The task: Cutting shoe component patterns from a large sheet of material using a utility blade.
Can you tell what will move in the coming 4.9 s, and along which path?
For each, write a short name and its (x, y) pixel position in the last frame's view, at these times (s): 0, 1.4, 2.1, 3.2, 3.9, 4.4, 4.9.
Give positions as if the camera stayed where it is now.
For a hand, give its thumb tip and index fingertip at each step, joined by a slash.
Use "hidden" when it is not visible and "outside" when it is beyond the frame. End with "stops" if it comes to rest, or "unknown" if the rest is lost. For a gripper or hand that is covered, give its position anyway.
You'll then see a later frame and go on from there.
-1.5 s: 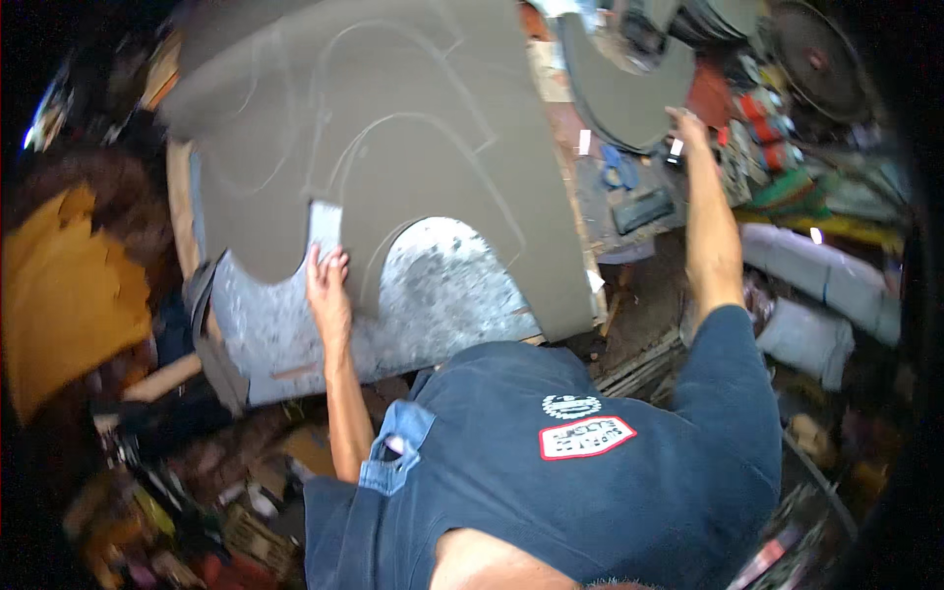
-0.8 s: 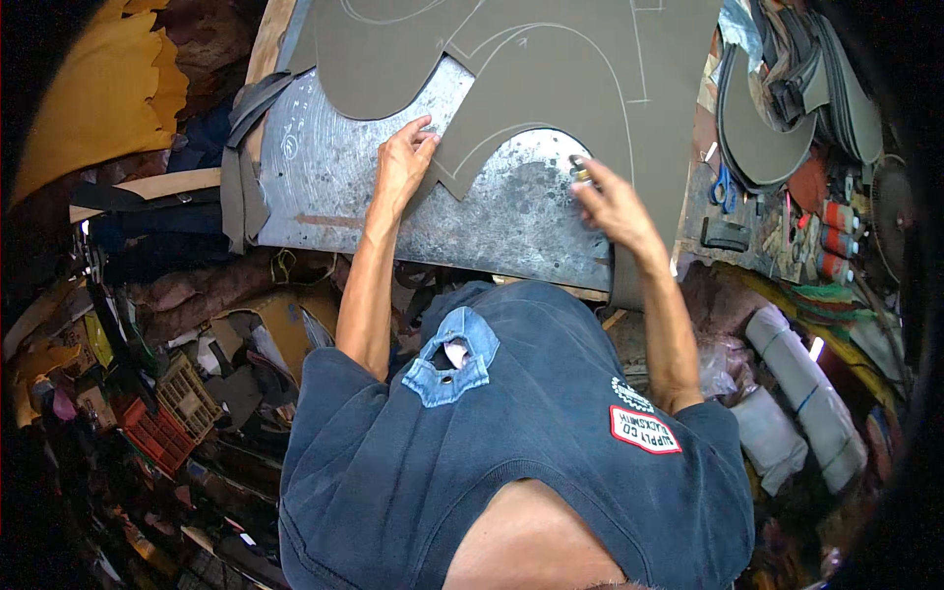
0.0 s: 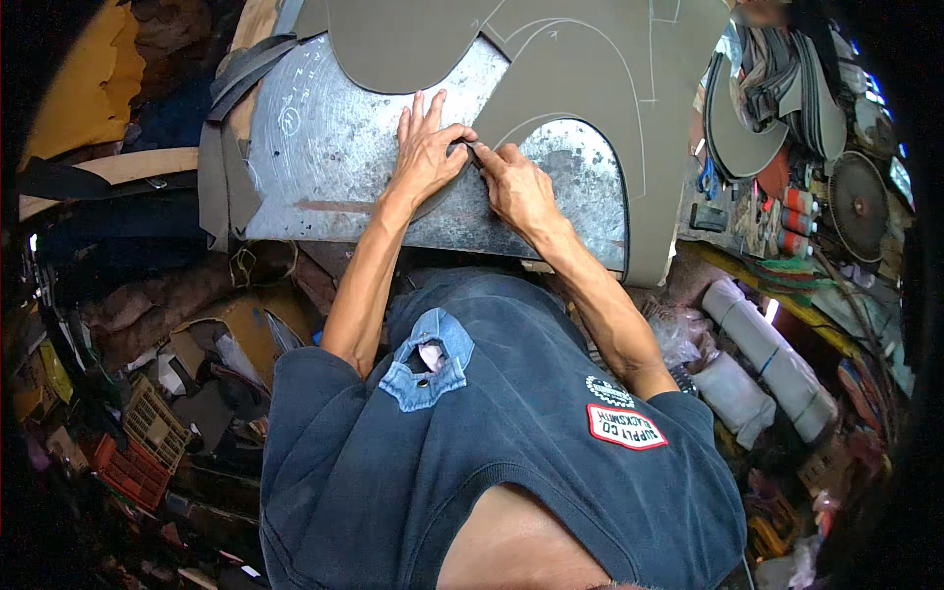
utility knife: (476, 155) (546, 272) (586, 371) (511, 57) (529, 34) (554, 23) (579, 25)
narrow olive-grey offcut strip: hidden (474, 195) (526, 282) hidden hidden hidden hidden
left hand: (462, 147)/(470, 134) (470, 148)/(479, 132) (526, 265)/(541, 247) (526, 83)/(494, 31) (523, 88)/(493, 33) (520, 89)/(492, 35) (515, 88)/(492, 33)
right hand: (490, 170)/(479, 149) (549, 286)/(547, 250) (595, 359)/(591, 359) (526, 53)/(511, 49) (541, 34)/(526, 31) (564, 23)/(553, 18) (588, 28)/(577, 22)

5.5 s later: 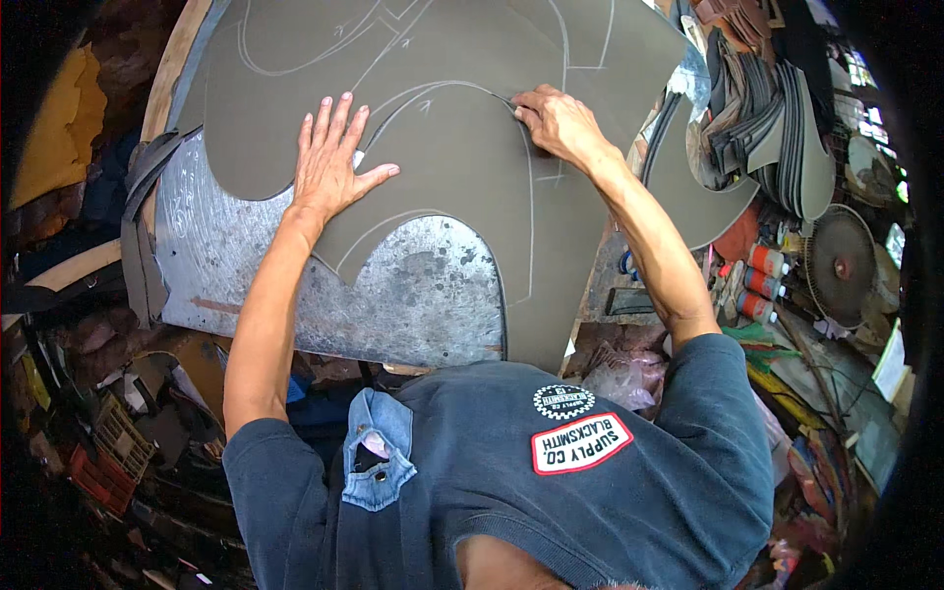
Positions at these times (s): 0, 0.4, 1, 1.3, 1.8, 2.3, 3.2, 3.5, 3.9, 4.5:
utility knife: (515, 106) (509, 107) (529, 186) (530, 260) (527, 331) (496, 339) (471, 339) (426, 361) (532, 306) (530, 300)
left hand: (390, 167)/(363, 106) (505, 139)/(487, 77) (503, 142)/(485, 73) (501, 136)/(486, 66) (502, 132)/(489, 63) (521, 277)/(538, 289) (523, 293)/(533, 303) (523, 289)/(541, 298) (515, 295)/(546, 259) unknown
right hand: (523, 110)/(518, 103) (520, 112)/(514, 104) (532, 193)/(536, 188) (531, 267)/(536, 262) (526, 329)/(533, 321) (511, 314)/(508, 318) (510, 308)/(508, 318) (462, 327)/(460, 337) (530, 315)/(539, 299) (531, 310)/(535, 298)

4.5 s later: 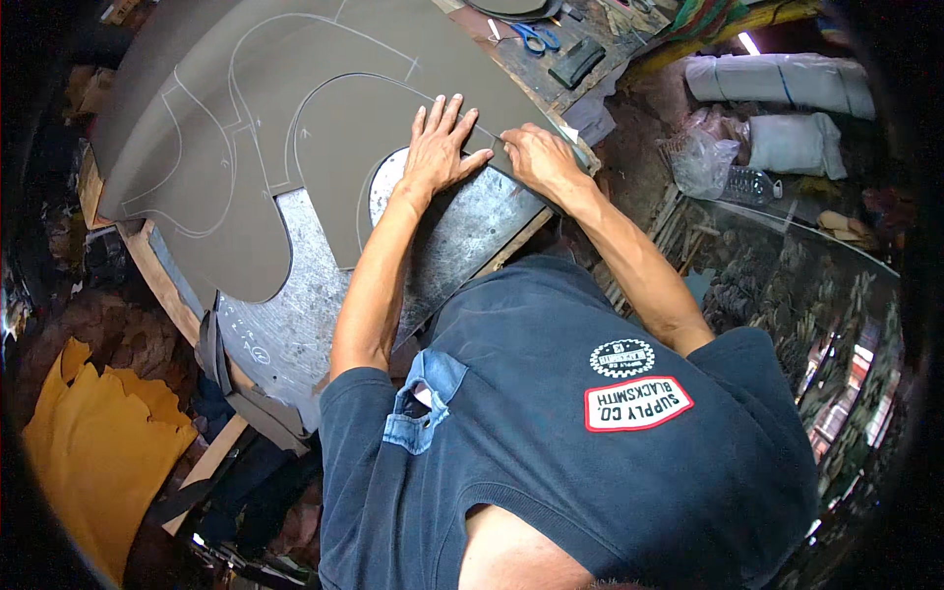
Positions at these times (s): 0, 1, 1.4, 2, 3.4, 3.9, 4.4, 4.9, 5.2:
utility knife: (506, 142) (451, 227) (367, 232) (486, 140) (536, 2) (538, 6) (560, 29) (559, 15) (560, 11)
curved olive-grey shoe panel: hidden (353, 142) (353, 142) (370, 126) outside outside stops
stack of curved olive-grey shoe panels: (516, 6) (516, 6) (516, 6) (516, 6) outside outside outside outside outside
right hand: (513, 146)/(509, 138) (463, 227)/(445, 219) (376, 227)/(349, 220) (477, 154)/(464, 129) (537, 6)/outside (537, 7)/outside (541, 6)/(536, 4) outside outside

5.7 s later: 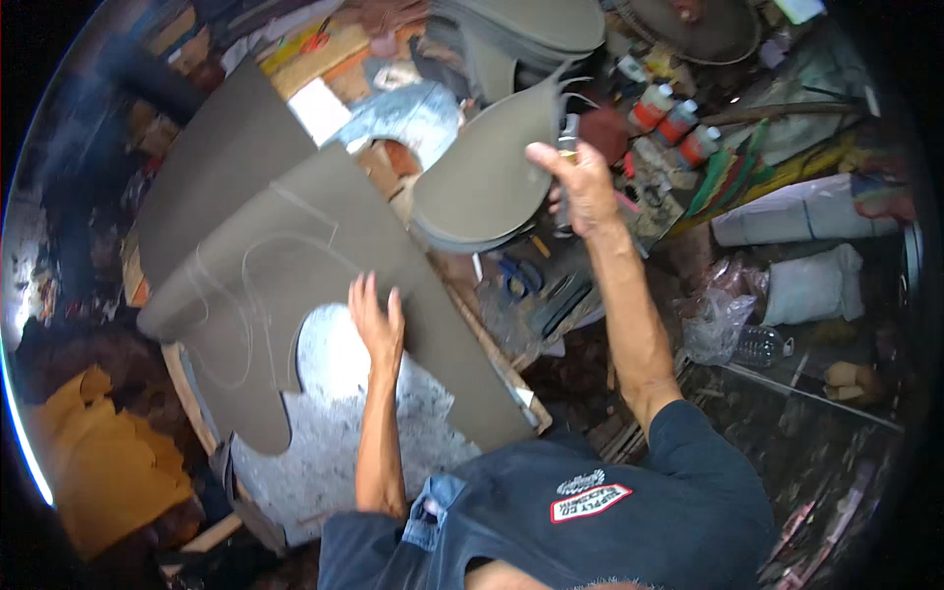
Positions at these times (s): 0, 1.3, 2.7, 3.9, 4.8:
utility knife: (565, 177) (492, 126) (521, 333) (554, 383) (580, 369)
large olive-grey sheet with chalk outlines: (280, 258) (280, 258) (281, 288) (304, 381) (336, 353)
curved olive-grey shoe panel: (484, 170) (511, 1) hidden hidden hidden
stack of curved olive-grey shoe panels: (484, 181) (527, 27) stops
left hand: (395, 292)/(372, 274) (406, 324)/(387, 311) (234, 401)/(228, 402) (253, 474)/(254, 463) (291, 499)/(289, 500)
right hand: (532, 145)/(537, 149) (483, 88)/(475, 94) (500, 337)/(514, 334) (552, 398)/(560, 399) (565, 377)/(577, 368)

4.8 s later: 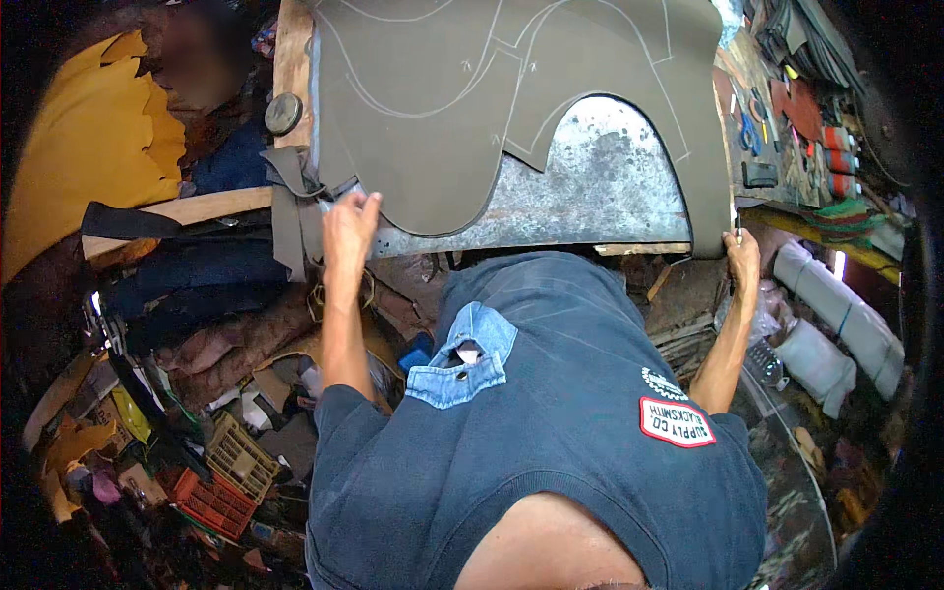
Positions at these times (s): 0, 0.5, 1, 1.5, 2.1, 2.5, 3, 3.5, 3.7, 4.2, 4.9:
utility knife: (737, 233) (738, 225) (733, 219) (731, 223) (665, 192) (663, 184) (677, 181) (663, 208) (581, 119) (351, 106) (351, 112)
large olive-grey sheet with chalk outlines: (501, 81) (502, 93) (508, 97) (517, 98) (498, 58) stops
round metal weight: (283, 114) (283, 114) (283, 114) (283, 114) (281, 111) (293, 108) (389, 30) (422, 39) stops
left hand: (373, 191)/(358, 198) (385, 190)/(383, 205) (382, 199)/(381, 214) (376, 198)/(371, 211) (309, 105)/(278, 103) (311, 110)/(281, 99) (408, 43)/(380, 20) (411, 78)/(384, 50) (346, 111)/(332, 87) (346, 104)/(338, 79) unknown
right hand: (726, 231)/(731, 233) (729, 230)/(732, 235) (728, 227)/(731, 231) (725, 227)/(728, 233) (656, 185)/(658, 194) (654, 174)/(663, 191) (663, 170)/(666, 184) (652, 163)/(653, 174) (580, 136)/(576, 108) (353, 112)/(354, 98) (353, 115)/(354, 107)

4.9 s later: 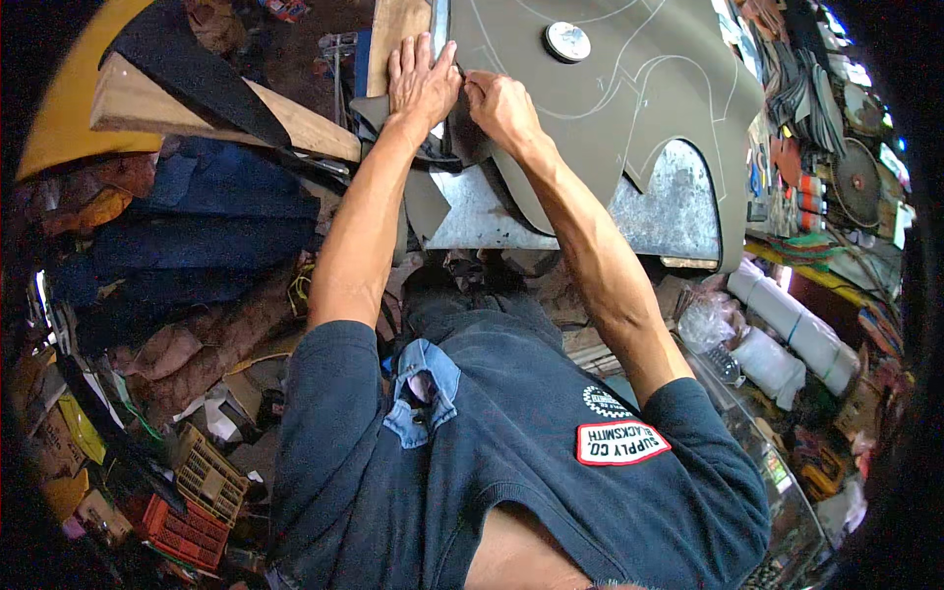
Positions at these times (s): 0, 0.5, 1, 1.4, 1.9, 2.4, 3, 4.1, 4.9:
utility knife: (469, 83) (498, 172) (563, 265) (554, 266) (573, 281) (571, 242) (570, 179) (548, 66) (471, 52)
large olive-grey sheet with chalk outlines: (605, 88) (605, 88) (605, 88) (605, 88) (605, 88) (605, 88) (608, 74) (597, 63) (597, 63)
bunch of grey scrap strips: (417, 174) (417, 174) (397, 164) (391, 159) (398, 49) stops
right hand: (474, 87)/(470, 78) (510, 188)/(507, 173) (559, 272)/(566, 251) (551, 274)/(558, 254) (568, 287)/(577, 269) (563, 250)/(576, 228) (556, 185)/(557, 179) (560, 82)/(543, 55) (481, 52)/(462, 49)

